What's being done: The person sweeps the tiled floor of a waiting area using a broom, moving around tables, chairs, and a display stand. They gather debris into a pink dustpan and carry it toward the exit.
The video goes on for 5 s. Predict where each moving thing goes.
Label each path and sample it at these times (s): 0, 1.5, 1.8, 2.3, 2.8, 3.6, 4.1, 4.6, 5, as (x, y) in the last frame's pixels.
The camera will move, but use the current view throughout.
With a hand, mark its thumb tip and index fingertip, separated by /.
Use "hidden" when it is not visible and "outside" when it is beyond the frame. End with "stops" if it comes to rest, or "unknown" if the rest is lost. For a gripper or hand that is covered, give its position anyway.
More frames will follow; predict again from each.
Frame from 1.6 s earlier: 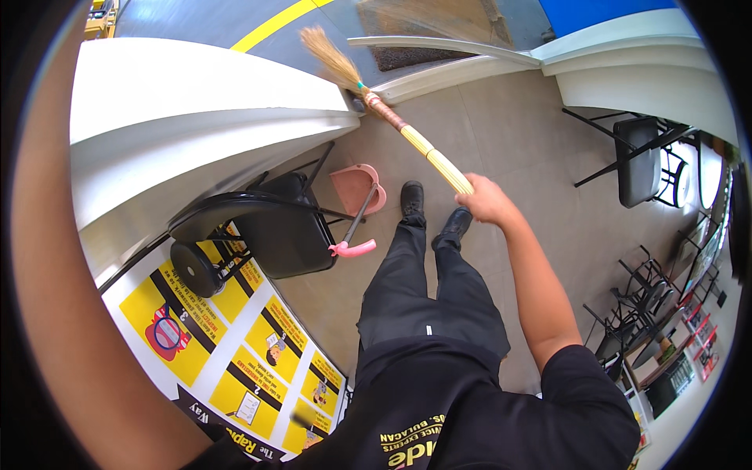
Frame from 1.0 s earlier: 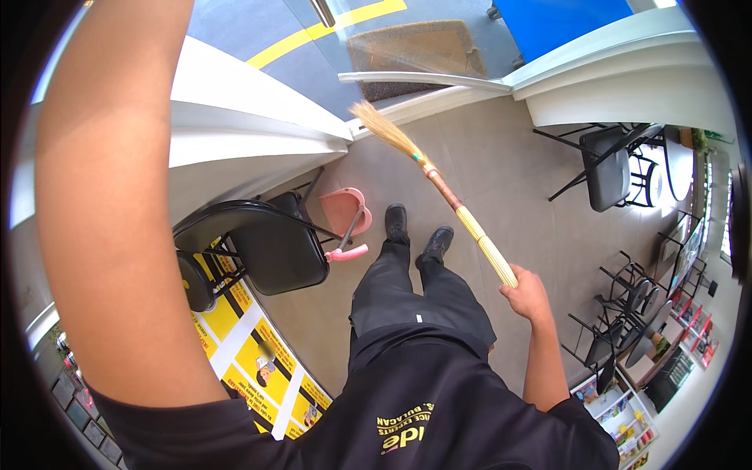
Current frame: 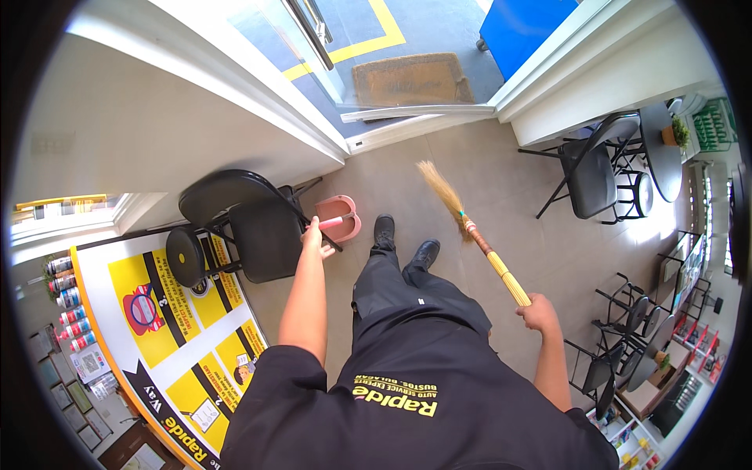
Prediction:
straw broom with yellow handle: (472, 230) (470, 225) (471, 223) (478, 201) (443, 168) (336, 75) (286, 68) (242, 70) (210, 70)
pink long-handled dustpan: (338, 220) (448, 229) (446, 232) (444, 214) (413, 190) (340, 113) (294, 104) (256, 107) (231, 100)
glass door with steel handles: (397, 52) (397, 52) (397, 52) (397, 52) outside outside outside outside hidden
left hand: (317, 215)/(310, 230) (454, 300)/(442, 289) (462, 298)/(456, 287) outside outside outside outside outside outside
right hand: (519, 312)/(524, 309) (458, 269)/(453, 271) (462, 271)/(457, 271) (476, 270)/(473, 267) (460, 235)/(456, 233) (351, 103)/(351, 106) (294, 83)/(295, 88) (252, 78)/(252, 82) (216, 78)/(216, 81)

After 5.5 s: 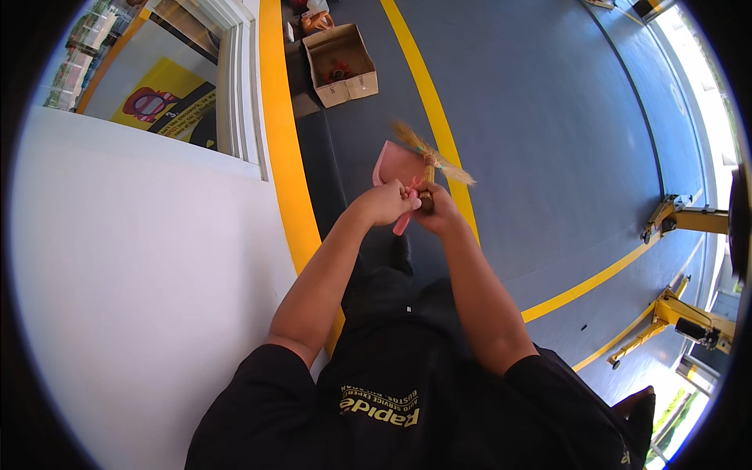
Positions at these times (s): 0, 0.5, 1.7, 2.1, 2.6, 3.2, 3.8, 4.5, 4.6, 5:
straw broom with yellow handle: (429, 170) (401, 101) (329, 77) (325, 94) (331, 125) (345, 80) (335, 104) (354, 121) stops
pink long-handled dustpan: (398, 173) (389, 142) (349, 133) stops
glass door with steel handles: hidden hidden hidden (376, 371) (376, 371) (376, 371) (376, 371) (376, 371) outside outside
left hand: (417, 199)/(404, 192) (380, 137)/(372, 131) (308, 97)/(308, 98) (339, 199)/(335, 201) (306, 151)/(305, 161) (372, 115)/(359, 121) (490, 241)/(490, 248) outside outside outside
right hand: (419, 183)/(415, 182) (391, 118)/(389, 121) (321, 96)/(320, 101) (318, 108)/(319, 114) (348, 154)/(341, 150) (332, 79)/(328, 71) (306, 97)/(306, 97) (392, 114)/(390, 118) (377, 138)/(373, 141) (391, 255)/(382, 257)

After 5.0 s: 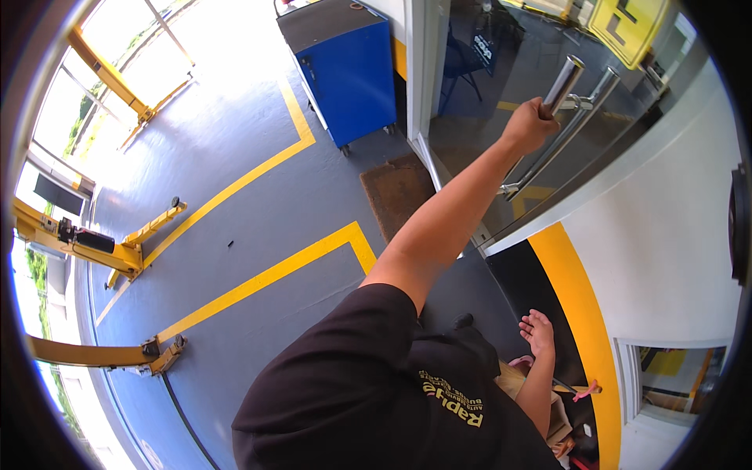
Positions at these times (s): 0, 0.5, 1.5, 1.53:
glass door with steel handles: (529, 100) (494, 60) (310, 81) (296, 92)
left hand: (556, 127)/(546, 122) (464, 109)/(450, 101) (265, 98)/(254, 101) (254, 114)/(244, 117)
right hand: (532, 317)/(531, 311) (497, 230)/(493, 228) (494, 177)/(493, 180) (500, 177)/(498, 179)

